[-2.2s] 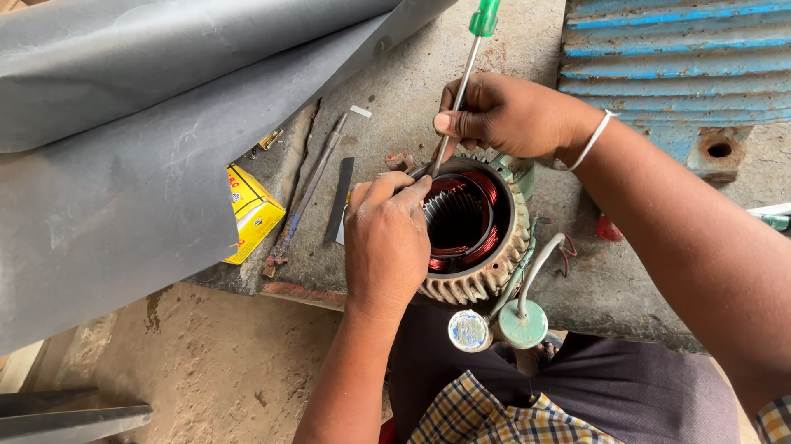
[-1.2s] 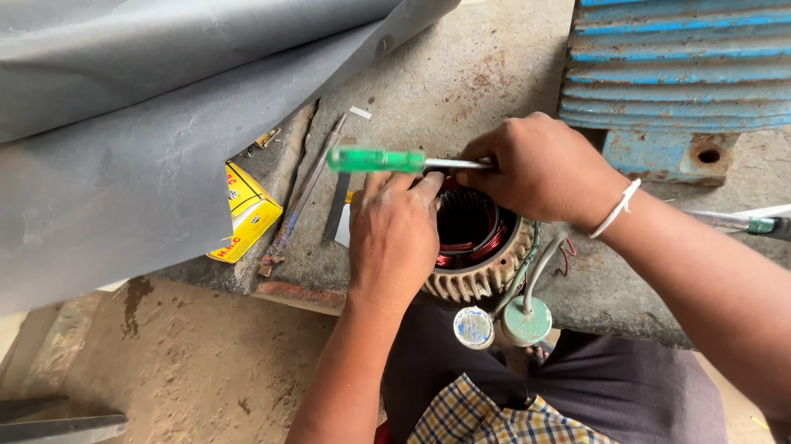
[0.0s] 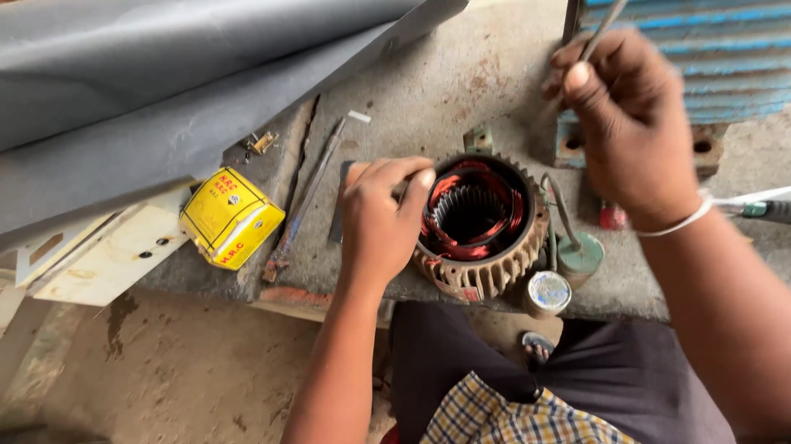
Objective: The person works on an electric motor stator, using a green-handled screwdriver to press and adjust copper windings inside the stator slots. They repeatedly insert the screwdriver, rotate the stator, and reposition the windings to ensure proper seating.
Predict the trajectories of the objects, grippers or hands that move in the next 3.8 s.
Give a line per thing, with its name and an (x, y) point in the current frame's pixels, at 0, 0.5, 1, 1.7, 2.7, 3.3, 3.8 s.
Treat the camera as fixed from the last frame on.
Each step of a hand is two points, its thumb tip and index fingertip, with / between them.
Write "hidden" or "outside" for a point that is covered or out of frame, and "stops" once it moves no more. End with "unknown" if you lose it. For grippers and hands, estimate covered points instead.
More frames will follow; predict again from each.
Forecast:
green-handled screwdriver: (602, 30) (609, 31) (455, 117) (523, 44) (484, 51) (471, 64) (479, 72)
left hand: (424, 177)/(424, 168) (448, 167)/(441, 166) (450, 171)/(447, 165) (450, 171)/(451, 172) stops
right hand: (567, 76)/(564, 83) (556, 71)/(568, 50) (468, 163)/(488, 155) (484, 89)/(490, 73) (459, 89)/(458, 91) (454, 111)/(462, 116) (461, 116)/(467, 120)

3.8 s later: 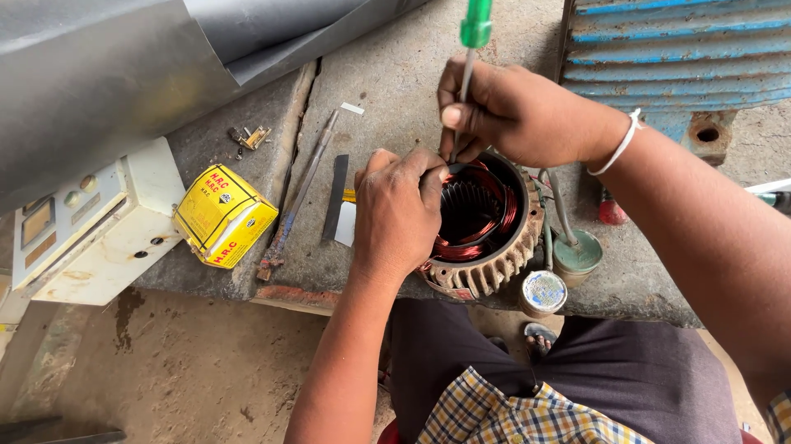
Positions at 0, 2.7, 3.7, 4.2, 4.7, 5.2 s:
green-handled screwdriver: (468, 64) (555, 97) (600, 58) (513, 27) (527, 39) (514, 44)
left hand: (444, 169)/(439, 172) (426, 167)/(429, 147) (425, 172)/(427, 164) (439, 186)/(440, 168) stops
right hand: (450, 112)/(457, 116) (589, 205)/(588, 192) (579, 95)/(571, 91) (487, 76)/(491, 69) (495, 96)/(494, 82) (486, 102)/(485, 97)

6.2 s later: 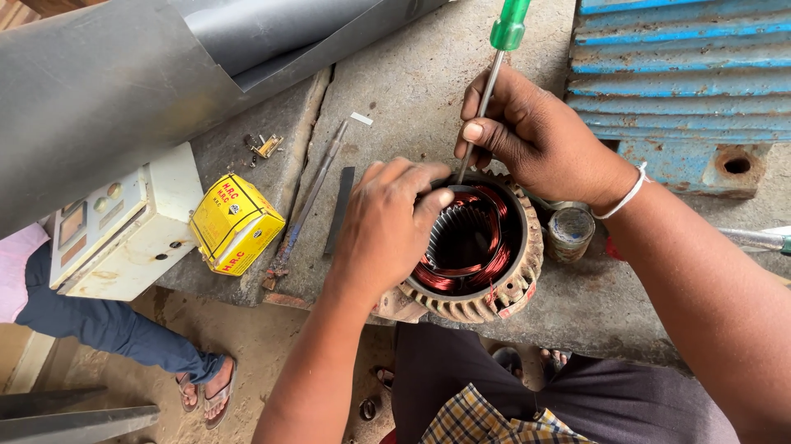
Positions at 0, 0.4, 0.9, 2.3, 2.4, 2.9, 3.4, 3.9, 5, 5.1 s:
green-handled screwdriver: (496, 68) (518, 62) (501, 66) (500, 75) (517, 64) (564, 49) (648, 234) (704, 240) (659, 318) (638, 320)
left hand: (443, 190)/(440, 166) (430, 194)/(438, 187) (433, 197)/(437, 185) (445, 194)/(445, 175) (441, 191)/(446, 171) (435, 195)/(458, 178) (442, 188)/(442, 186) (437, 193)/(454, 174) stops
right hand: (470, 134)/(472, 120) (485, 127)/(486, 115) (469, 132)/(476, 121) (465, 135)/(468, 121) (479, 116)/(480, 102) (541, 92)/(516, 82) (568, 238)/(568, 221) (654, 239)/(643, 230) (576, 287)/(579, 279) (556, 286)/(559, 279)

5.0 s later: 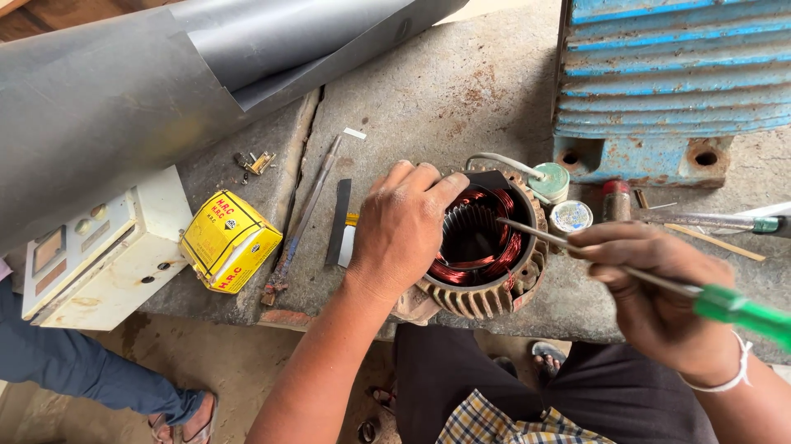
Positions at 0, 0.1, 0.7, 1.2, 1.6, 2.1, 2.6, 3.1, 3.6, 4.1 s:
green-handled screwdriver: (667, 284) (649, 288) (580, 263) (577, 268) (599, 261) (605, 259) (615, 254) (542, 114) (483, 152) (483, 151)
black insulation paper strip: (484, 181) (484, 180) (481, 179) (482, 179) (480, 178) (481, 183) (481, 182) (474, 185) (470, 184) (464, 170)
left hand: (439, 193)/(460, 177) (438, 193)/(461, 177) (436, 194)/(459, 179) (438, 195)/(460, 178) (434, 193)/(457, 178) (448, 190)/(451, 177) (455, 188)/(453, 176) (449, 190)/(442, 181) (446, 188)/(445, 178) (438, 187)/(441, 173)
right hand: (588, 265)/(590, 257) (569, 265)/(572, 258) (513, 243)/(510, 223) (528, 246)/(504, 229) (555, 248)/(517, 240) (558, 254)/(520, 243) (553, 247)/(525, 240) (525, 149)/(508, 132) (479, 198)/(473, 171) (479, 197)/(479, 177)

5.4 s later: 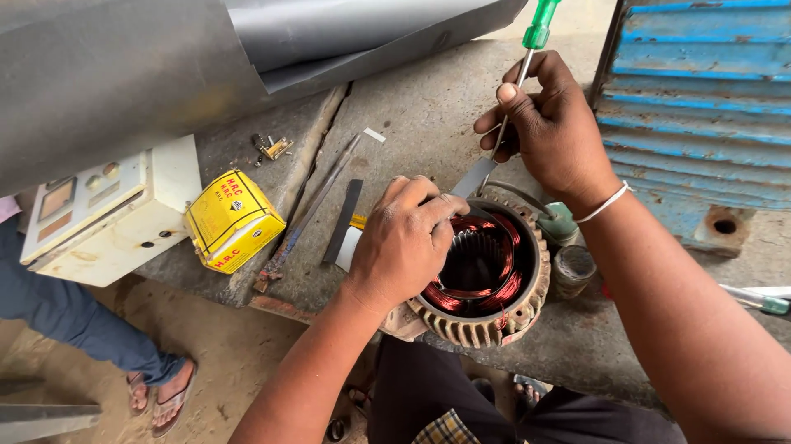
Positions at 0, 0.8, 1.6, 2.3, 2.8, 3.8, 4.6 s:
green-handled screwdriver: (523, 70) (527, 71) (478, 112) (489, 101) (517, 91) stops
black insulation paper strip: (471, 180) (468, 181) (459, 191) (458, 190) (457, 177) stops
right hand: (502, 83)/(508, 83) (504, 90)/(519, 62) (463, 160)/(470, 139) (473, 133)/(476, 119) (490, 116)/(495, 107) (492, 109)/(499, 103) (496, 115)/(501, 110)

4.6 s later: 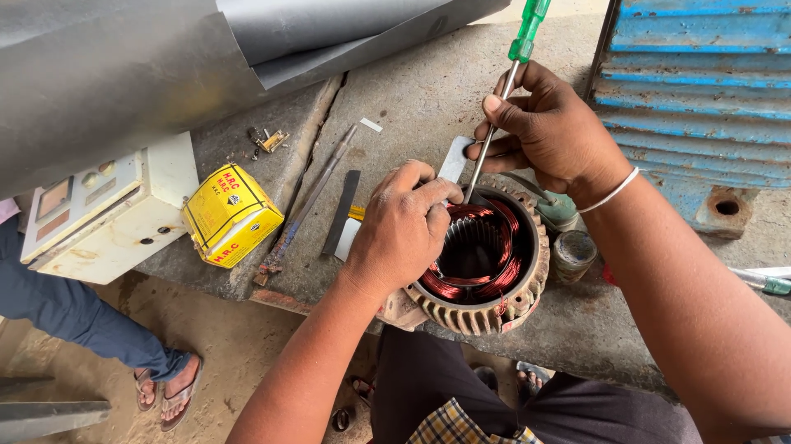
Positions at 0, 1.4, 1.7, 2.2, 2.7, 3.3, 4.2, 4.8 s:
green-handled screwdriver: (510, 78) (515, 69) (478, 126) (484, 144) (467, 159) (470, 167) (507, 119) (579, 65)
black insulation paper strip: (452, 163) (469, 175) (459, 182) (462, 184) (458, 177) (463, 176) (474, 159) (479, 163)
left hand: (439, 204)/(452, 199) (438, 197)/(439, 184) (440, 199)/(440, 181) (442, 201)/(447, 180) (439, 197)/(444, 176) (446, 198)/(445, 180) (469, 220)/(465, 189) (471, 221)/(472, 199)
right hand: (489, 99)/(494, 94) (495, 121)/(493, 104) (482, 173)/(480, 158) (496, 183)/(498, 174) (478, 196)/(479, 180) (479, 194)/(474, 185) (509, 147)/(483, 147) (560, 100)/(554, 98)

